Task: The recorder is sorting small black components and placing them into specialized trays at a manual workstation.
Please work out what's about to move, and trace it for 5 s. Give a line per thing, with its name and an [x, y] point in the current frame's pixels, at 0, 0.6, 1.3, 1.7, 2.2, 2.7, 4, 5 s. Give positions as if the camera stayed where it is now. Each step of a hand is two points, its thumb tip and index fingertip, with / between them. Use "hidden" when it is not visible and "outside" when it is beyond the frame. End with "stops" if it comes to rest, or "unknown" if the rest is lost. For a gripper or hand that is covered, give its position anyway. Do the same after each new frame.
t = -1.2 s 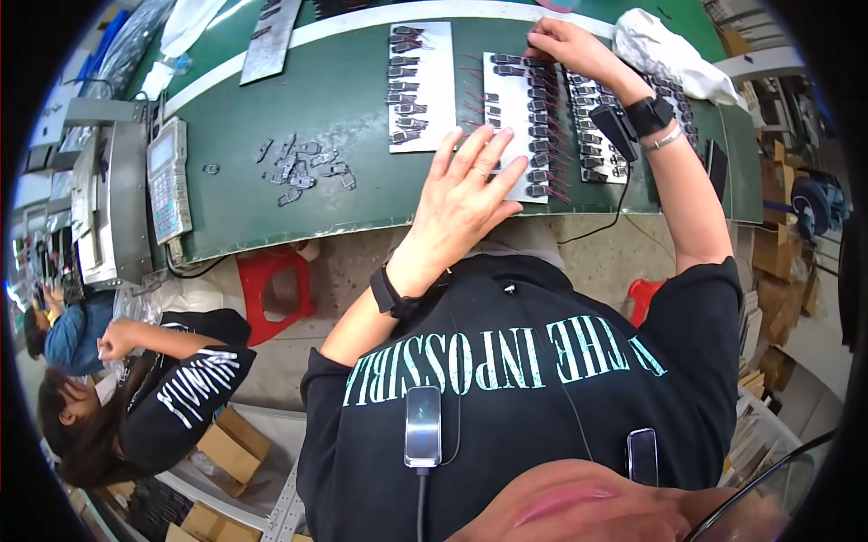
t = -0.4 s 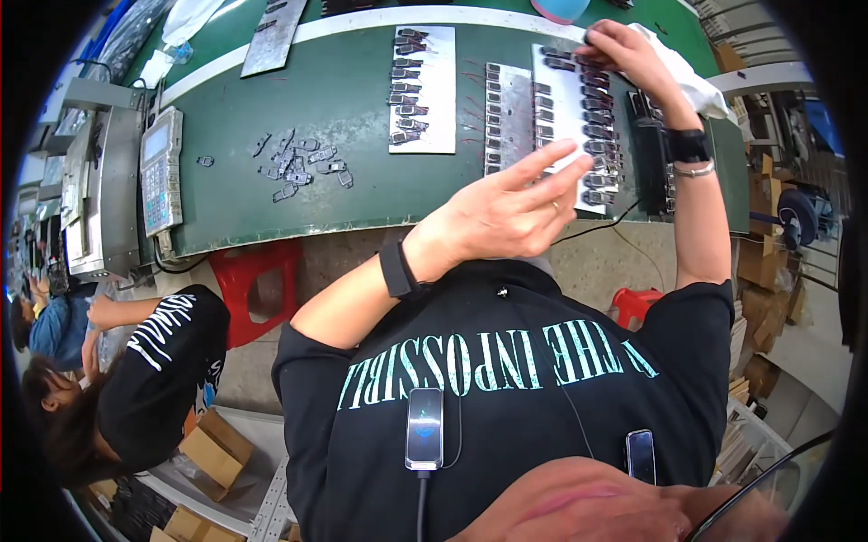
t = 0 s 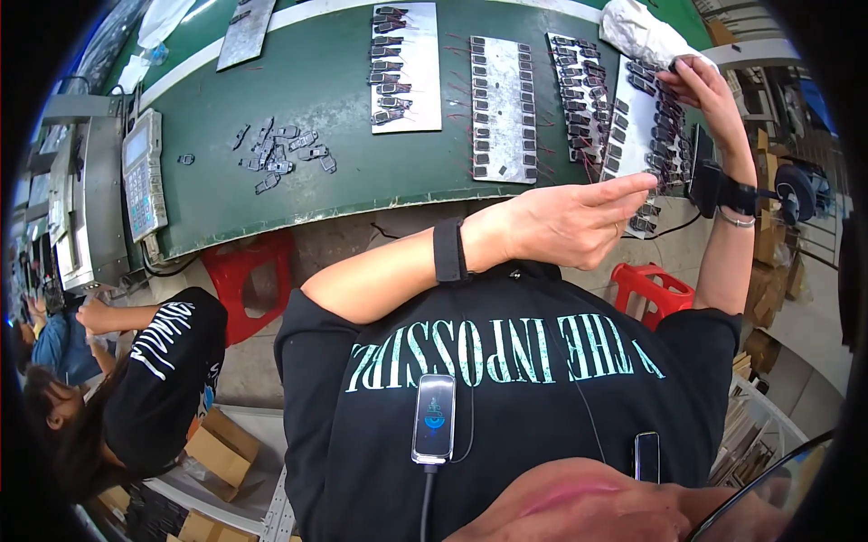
metal tray with black wired components and a crosswise top row: [644, 129] [617, 120] [637, 137] [626, 128] [598, 87] [595, 84] [584, 109] [580, 100]
metal tray with two neat rows of components: [503, 108] [503, 108] [503, 108] [503, 108] [503, 108] [503, 108] [505, 103] [439, 81]
left hand: [594, 223]/[620, 195] [575, 213]/[588, 197] [609, 228]/[614, 216] [610, 215]/[620, 196] [596, 167]/[593, 154] [596, 161]/[597, 142] [513, 196]/[528, 147] [540, 191]/[557, 137]
right hand: [676, 63]/[665, 62] [651, 42]/[640, 42] [673, 73]/[662, 67] [638, 50]/[630, 55] [598, 20]/[595, 24] [589, 22]/[591, 24] [536, 32]/[530, 34] outside/[562, 5]

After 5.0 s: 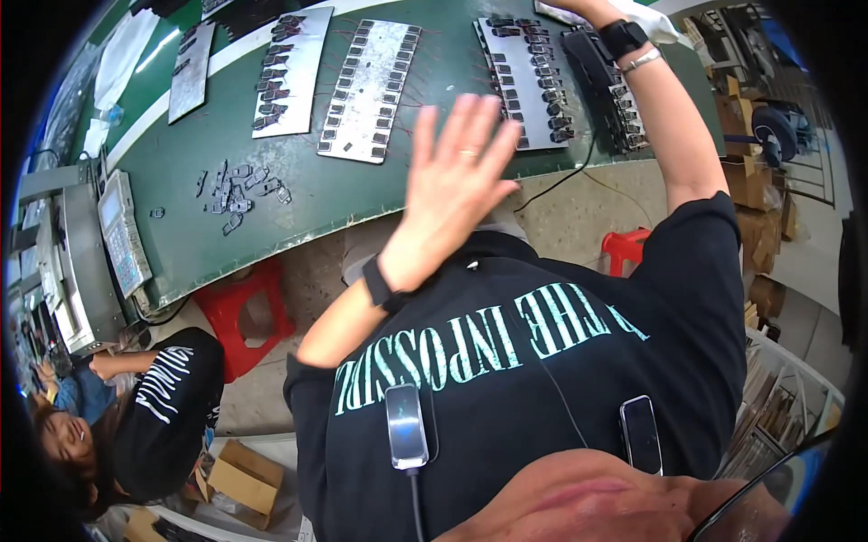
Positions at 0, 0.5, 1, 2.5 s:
metal tray with black wired components and a crosswise top row: [525, 83] [511, 92] [492, 95] [492, 95]
left hand: [498, 182]/[505, 124] [501, 169]/[514, 119] [415, 186]/[400, 159] [413, 141]/[414, 122]
right hand: outside [511, 14]/[519, 16] outside [444, 132]/[437, 125]

